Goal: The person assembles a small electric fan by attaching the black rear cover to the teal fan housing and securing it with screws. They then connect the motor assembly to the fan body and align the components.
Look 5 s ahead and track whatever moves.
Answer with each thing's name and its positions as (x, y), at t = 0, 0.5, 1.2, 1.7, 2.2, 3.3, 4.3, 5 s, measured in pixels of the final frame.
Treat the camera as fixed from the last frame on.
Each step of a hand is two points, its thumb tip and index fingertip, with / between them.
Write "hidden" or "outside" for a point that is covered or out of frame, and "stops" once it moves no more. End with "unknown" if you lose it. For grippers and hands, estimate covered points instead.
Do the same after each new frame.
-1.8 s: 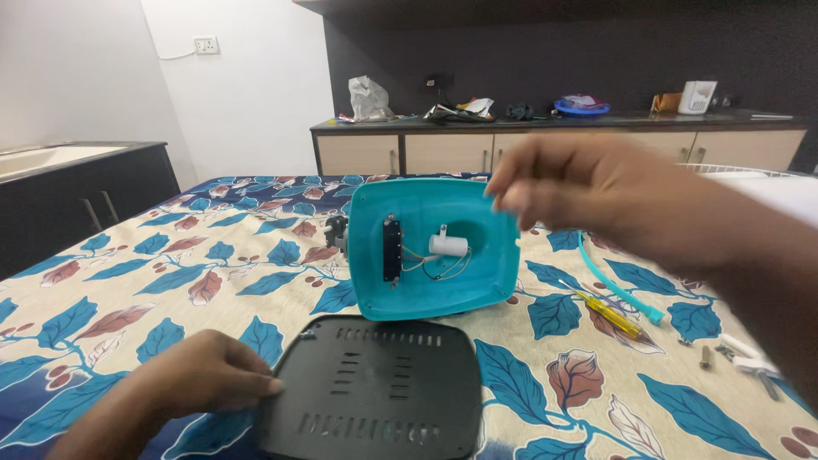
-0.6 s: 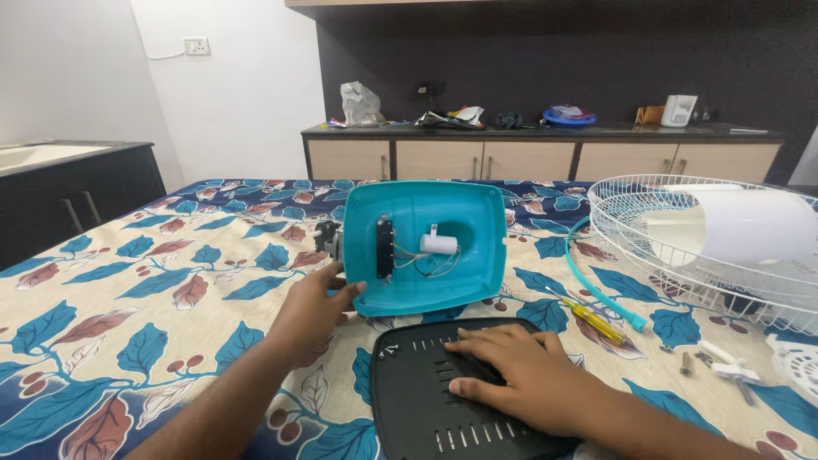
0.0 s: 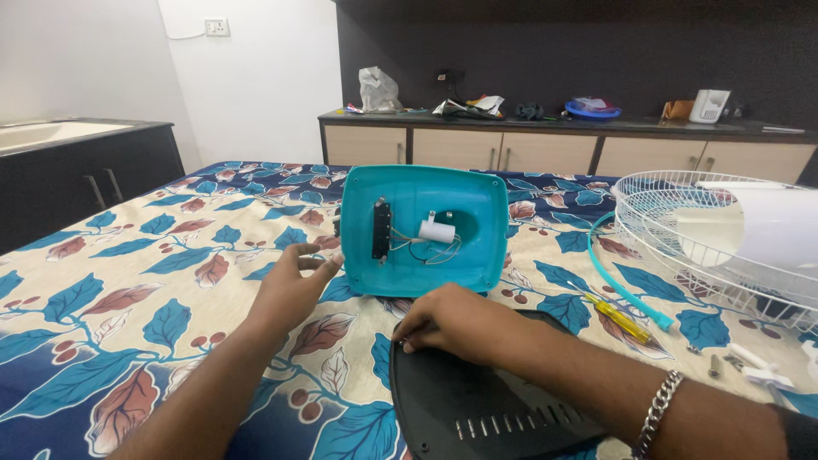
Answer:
black vented cover: (492, 385) (492, 385) (492, 385) (492, 385) (492, 385) (492, 385) (491, 380) (482, 213)
left hand: (340, 259)/(312, 250) (364, 257)/(347, 240) (405, 346)/(397, 345) (484, 318)/(478, 317) (584, 329)/(578, 321) (589, 340)/(573, 332) (402, 339)/(379, 318) (369, 218)/(381, 218)
right hand: (410, 352)/(397, 340) (422, 350)/(405, 344) (461, 344)/(453, 330) (544, 308)/(532, 304) (631, 333)/(620, 333) (642, 323)/(635, 311) (574, 379)/(589, 360) (598, 218)/(567, 228)

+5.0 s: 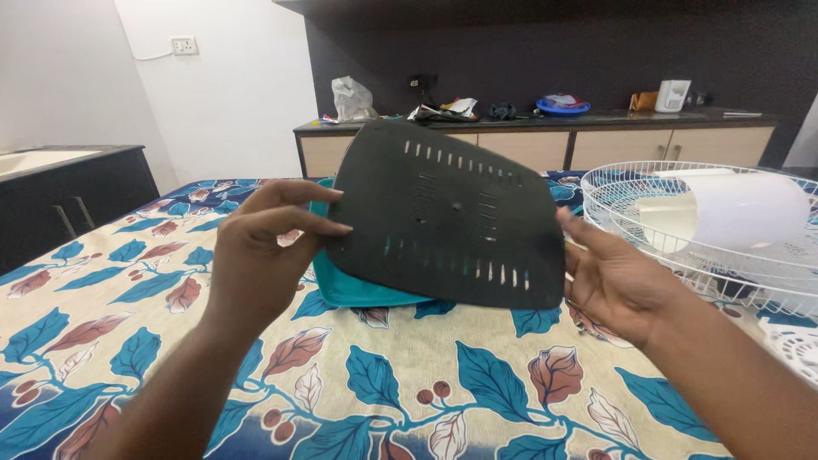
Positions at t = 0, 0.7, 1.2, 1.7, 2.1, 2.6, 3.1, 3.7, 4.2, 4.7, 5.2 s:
black vented cover: (447, 215) (388, 240) (397, 240) (403, 242) (413, 251) (409, 245) (405, 247) (408, 242) (410, 245) (405, 245) (400, 249)
teal fan housing: (364, 284) (364, 284) (364, 284) (364, 284) (402, 243) (403, 251) (402, 248) (406, 244) (405, 249) (402, 246) (398, 249)
left hand: (332, 227)/(343, 227) (311, 253)/(295, 235) (322, 253)/(310, 240) (327, 246)/(323, 235) (329, 261)/(322, 252) (323, 256)/(317, 250) (320, 258)/(310, 249) (322, 239)/(323, 228) (324, 239)/(323, 213) (332, 235)/(326, 227) (350, 248)/(341, 237)
right hand: (561, 212)/(534, 224) (469, 223)/(471, 205) (473, 223)/(482, 212) (475, 227)/(470, 231) (490, 219)/(496, 213) (482, 215)/(491, 204) (472, 215)/(483, 197) (478, 220)/(492, 212) (480, 219)/(497, 202) (487, 218)/(467, 222) (448, 256)/(462, 245)

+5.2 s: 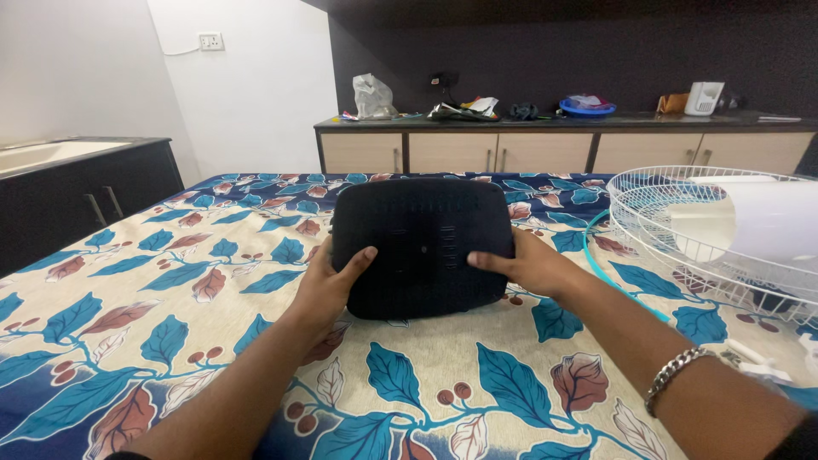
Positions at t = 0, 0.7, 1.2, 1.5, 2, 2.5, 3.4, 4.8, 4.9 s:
left hand: (373, 247)/(363, 236) (353, 190)/(366, 208) (357, 188)/(365, 195) (364, 183)/(371, 190) (391, 220)/(352, 197) (379, 294)/(360, 252) (455, 208)/(434, 150) (489, 229)/(466, 188) (491, 229)/(467, 190)
right hand: (469, 258)/(482, 247) (472, 259)/(500, 212) (499, 186)/(478, 198) (504, 187)/(480, 203) (470, 293)/(494, 236) (489, 303)/(496, 263) (620, 348)/(624, 331) (521, 202)/(525, 200) (517, 189)/(515, 190)

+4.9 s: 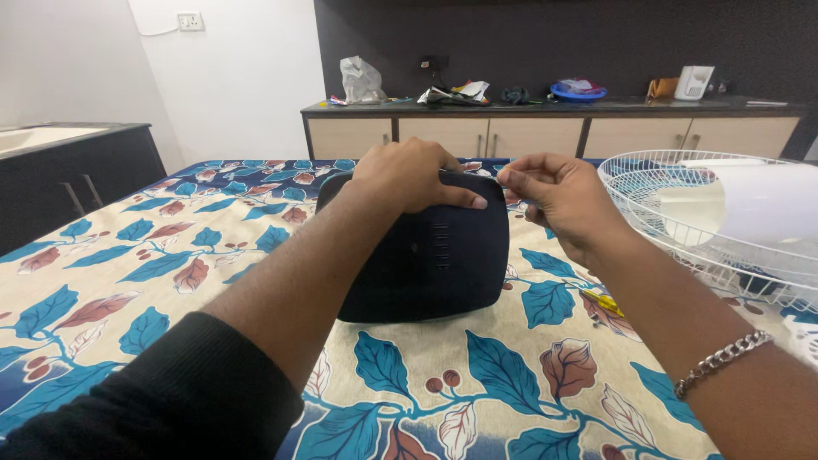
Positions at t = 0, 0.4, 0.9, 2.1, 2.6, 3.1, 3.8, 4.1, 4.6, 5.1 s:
yellow screwdriver: (602, 302) (602, 302) (602, 302) (602, 302) (613, 303) (614, 137) (536, 186) (538, 192) (538, 192) (529, 185)
left hand: (482, 215)/(457, 173) (483, 214)/(454, 175) (483, 215)/(453, 175) (485, 215)/(461, 172) (495, 208)/(490, 190) (480, 196)/(482, 157) (486, 194)/(480, 176) stops
right hand: (509, 172)/(507, 173) (507, 190)/(497, 188) (503, 187)/(494, 189) (522, 187)/(516, 192) (619, 321)/(629, 304) (600, 148)/(601, 144) (519, 200)/(529, 177) (522, 205)/(531, 182) (525, 205)/(529, 179) (531, 205)/(526, 162)

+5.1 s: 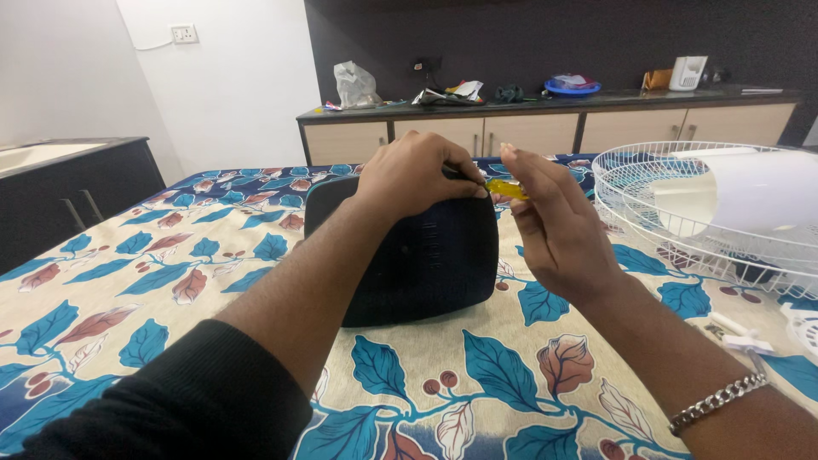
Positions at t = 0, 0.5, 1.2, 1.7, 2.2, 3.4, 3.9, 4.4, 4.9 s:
left hand: (478, 197)/(475, 180) (479, 203)/(475, 174) (484, 219)/(482, 178) (482, 207)/(480, 176) (481, 206)/(479, 177) (483, 197)/(481, 177) (486, 199)/(481, 177) (484, 195)/(483, 178) (496, 204)/(490, 183)
right hand: (521, 206)/(514, 164) (514, 222)/(502, 179) (503, 207)/(493, 180) (506, 214)/(500, 182) (496, 219)/(500, 196) (498, 210)/(487, 192) (501, 206)/(501, 193) (514, 214)/(502, 175) (505, 201)/(513, 170)

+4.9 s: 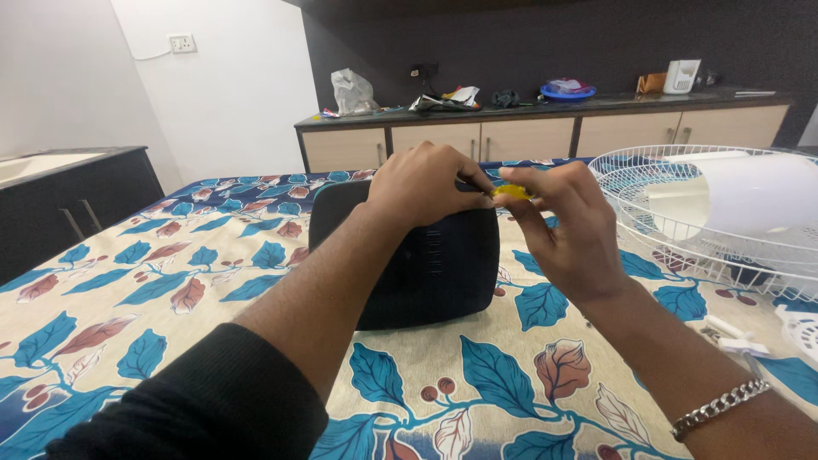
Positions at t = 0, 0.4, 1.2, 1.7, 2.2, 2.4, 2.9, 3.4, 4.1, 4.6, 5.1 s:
yellow screwdriver: (511, 193) (508, 192) (521, 202) (493, 195) (498, 186) (495, 185) (491, 180) (481, 183) (491, 181) (484, 187) (492, 184)
small metal screw: hidden hidden (470, 192) (469, 187) (468, 181) (464, 182) (466, 176) (464, 180) (466, 181) (465, 183) (461, 178)
left hand: (491, 208)/(485, 188) (481, 204)/(478, 182) (468, 214)/(479, 178) (446, 220)/(458, 178) (448, 214)/(452, 175) (447, 218)/(451, 176) (447, 213)/(451, 172) (444, 213)/(451, 173) (448, 215)/(454, 173) (448, 217)/(452, 178) (443, 213)/(445, 172)
right hand: (500, 206)/(507, 176) (519, 205)/(508, 180) (520, 222)/(531, 199) (510, 213)/(533, 215) (504, 201)/(516, 210) (510, 203)/(520, 197) (490, 181)/(501, 206) (490, 192)/(511, 190) (498, 188)/(507, 186) (485, 185)/(495, 202) (495, 175)/(489, 195)

